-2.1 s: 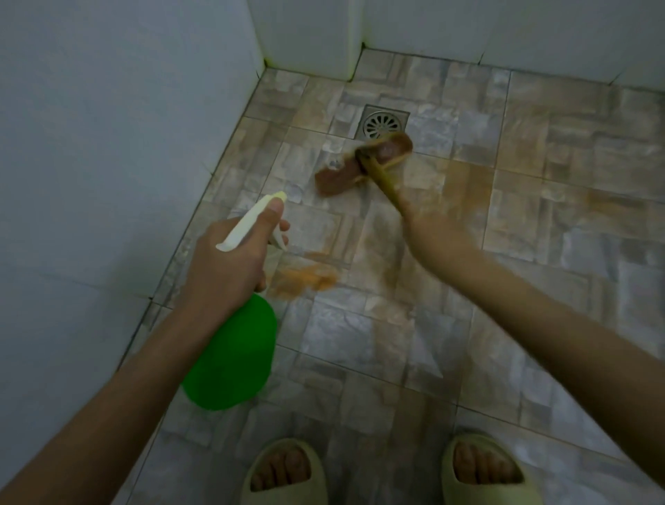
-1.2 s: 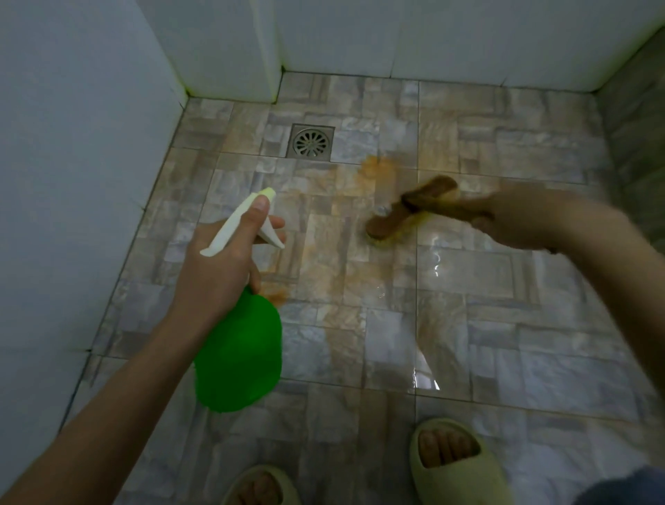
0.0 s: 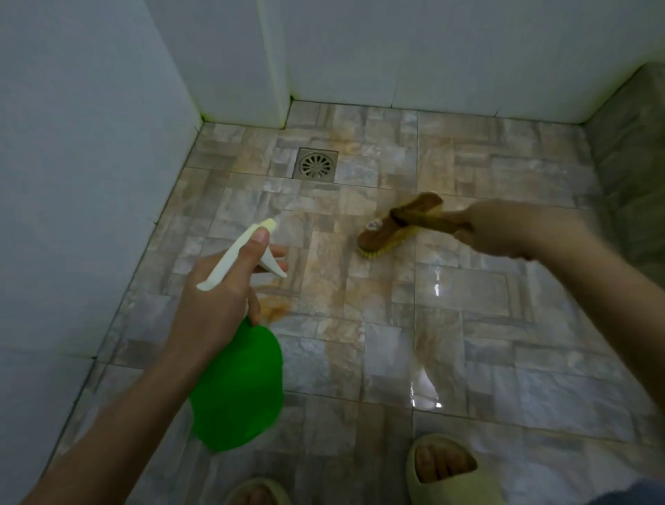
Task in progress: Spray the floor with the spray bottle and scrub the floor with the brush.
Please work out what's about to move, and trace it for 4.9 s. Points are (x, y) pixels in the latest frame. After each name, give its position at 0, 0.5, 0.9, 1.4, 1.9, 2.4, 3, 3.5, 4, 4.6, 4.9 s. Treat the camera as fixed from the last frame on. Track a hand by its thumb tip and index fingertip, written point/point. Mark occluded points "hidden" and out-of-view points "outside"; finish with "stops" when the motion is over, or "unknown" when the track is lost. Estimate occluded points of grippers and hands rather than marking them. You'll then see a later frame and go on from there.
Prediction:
green spray bottle: (241, 357) (320, 363) (371, 342) (366, 321) (332, 313) (292, 313) (243, 334) (90, 472) outside (100, 499) (97, 485)
wooden scrub brush: (403, 221) (444, 236) (492, 226) (531, 205) (507, 223) (385, 175) (354, 198) (287, 222) (248, 219) (299, 252) (289, 260)
left hand: (259, 222)/(289, 236) (378, 246)/(388, 281) (440, 232)/(448, 247) (416, 215)/(433, 238) (360, 202)/(378, 212) (304, 198)/(328, 219) (237, 211)/(274, 224) (79, 290)/(134, 308) (148, 364)/(144, 420) (188, 351)/(190, 395) (161, 334)/(178, 372)
right hand: (452, 224)/(441, 223) (497, 283)/(481, 250) (551, 268)/(537, 240) (597, 238)/(574, 215) (576, 230)/(556, 219) (437, 194)/(420, 179) (394, 207)/(391, 208) (332, 233)/(292, 214) (274, 210)/(286, 215) (313, 296)/(311, 250) (300, 308)/(295, 255)

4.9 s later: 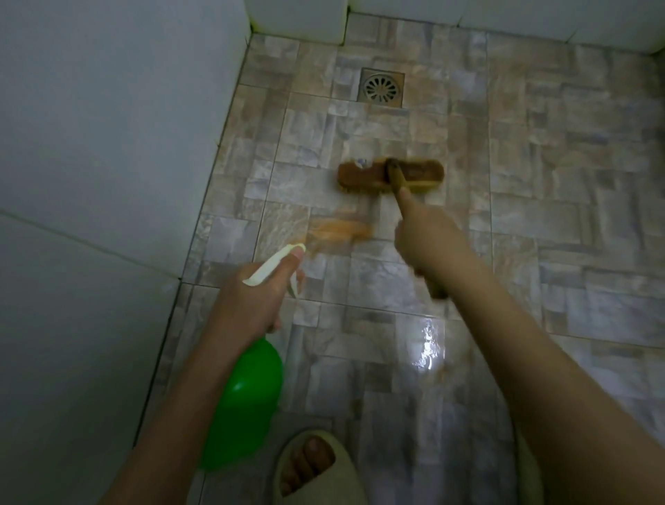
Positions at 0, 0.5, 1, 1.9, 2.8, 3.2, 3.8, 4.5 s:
green spray bottle: (253, 375) (209, 364) (192, 371) (227, 352) (245, 326) (225, 327) (178, 378) (151, 378)
wooden scrub brush: (394, 177) (335, 214) (328, 182) (356, 167) (373, 144) (343, 176) (290, 233) (264, 111)
left hand: (295, 239)/(299, 282) (224, 215)/(248, 231) (185, 220)/(215, 235) (240, 209)/(266, 222) (263, 192)/(290, 204) (214, 186)/(250, 229) (143, 241)/(186, 244) (88, 251)/(145, 246)
right hand: (405, 225)/(398, 173) (354, 267)/(345, 212) (341, 226)/(337, 190) (376, 210)/(366, 167) (391, 182)/(384, 149) unknown

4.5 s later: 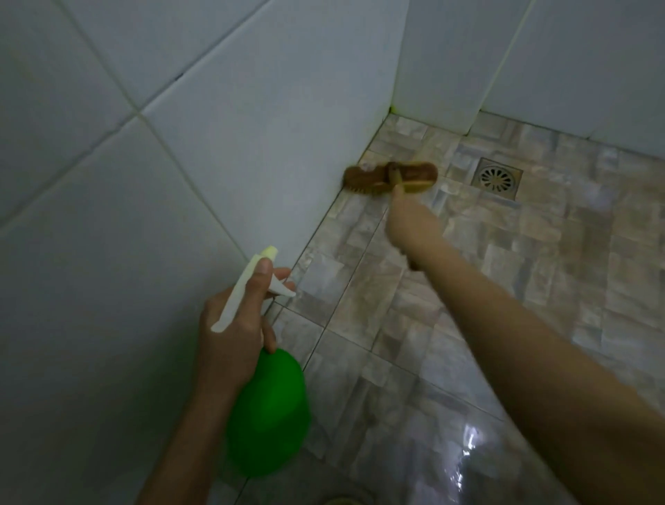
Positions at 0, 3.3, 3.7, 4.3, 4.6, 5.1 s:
green spray bottle: (269, 381) hidden (517, 405) (596, 385) (626, 378) outside
wooden scrub brush: (393, 178) (522, 183) (584, 247) (630, 248) outside outside
right hand: (401, 212)/(401, 184) (568, 211)/(547, 187) (642, 293)/(614, 250) outside/(661, 260) outside outside

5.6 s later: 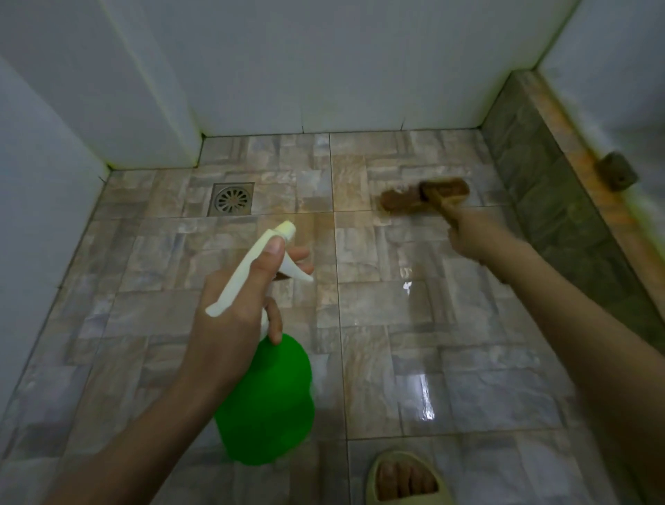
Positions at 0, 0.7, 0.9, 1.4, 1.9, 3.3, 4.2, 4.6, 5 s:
green spray bottle: (268, 368) (312, 336) (322, 322) (313, 275) (293, 278) (190, 350) (147, 387) (120, 427) (112, 479)
wooden scrub brush: (428, 197) (502, 255) (481, 195) (463, 166) (428, 160) (344, 160) (250, 186) (244, 226) (240, 246)
left hand: (278, 237)/(313, 243) (331, 222)/(358, 234) (348, 220)/(369, 227) (314, 189)/(340, 204) (282, 193)/(311, 201) (171, 246)/(202, 241) (123, 268)/(148, 261) (94, 279)/(153, 287) unknown
right hand: (454, 231)/(430, 190) (530, 307)/(522, 269) (506, 233)/(501, 203) (483, 198)/(479, 172) (447, 190)/(437, 155) (378, 189)/(349, 157) (293, 213)/(260, 191) (290, 244)/(251, 224) unknown

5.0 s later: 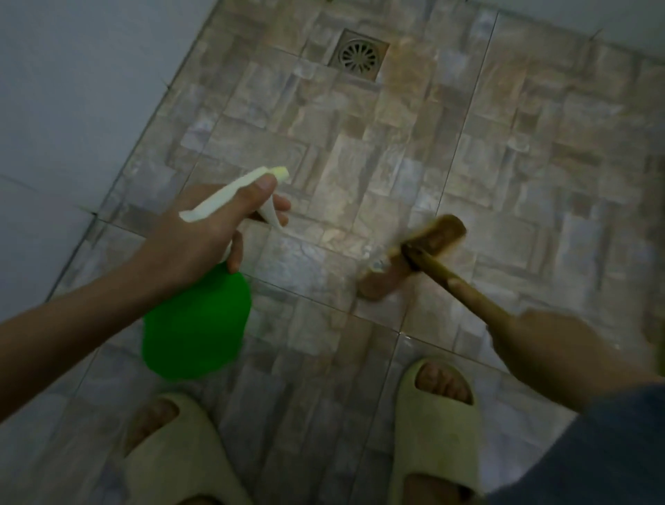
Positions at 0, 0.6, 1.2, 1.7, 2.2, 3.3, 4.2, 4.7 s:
green spray bottle: (245, 262) (214, 318) (199, 262) (33, 299) outside outside outside outside
wooden scrub brush: (373, 104) (357, 138) (367, 119) (274, 172) (225, 225) (73, 292) (281, 381) (404, 433)

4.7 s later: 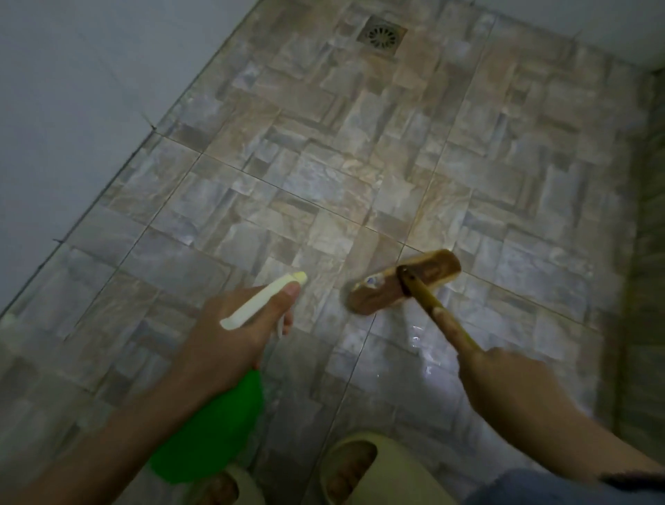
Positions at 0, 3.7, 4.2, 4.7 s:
green spray bottle: (216, 408) (385, 290) (325, 259) (349, 244)
wooden scrub brush: (408, 282) (560, 204) (482, 238) (467, 173)
left hand: (292, 280)/(285, 327) (495, 184)/(453, 236) (407, 130)/(409, 136) (446, 121)/(425, 163)
right hand: (454, 351)/(455, 294) (565, 261)/(563, 209) (503, 297)/(491, 239) (479, 215)/(470, 169)

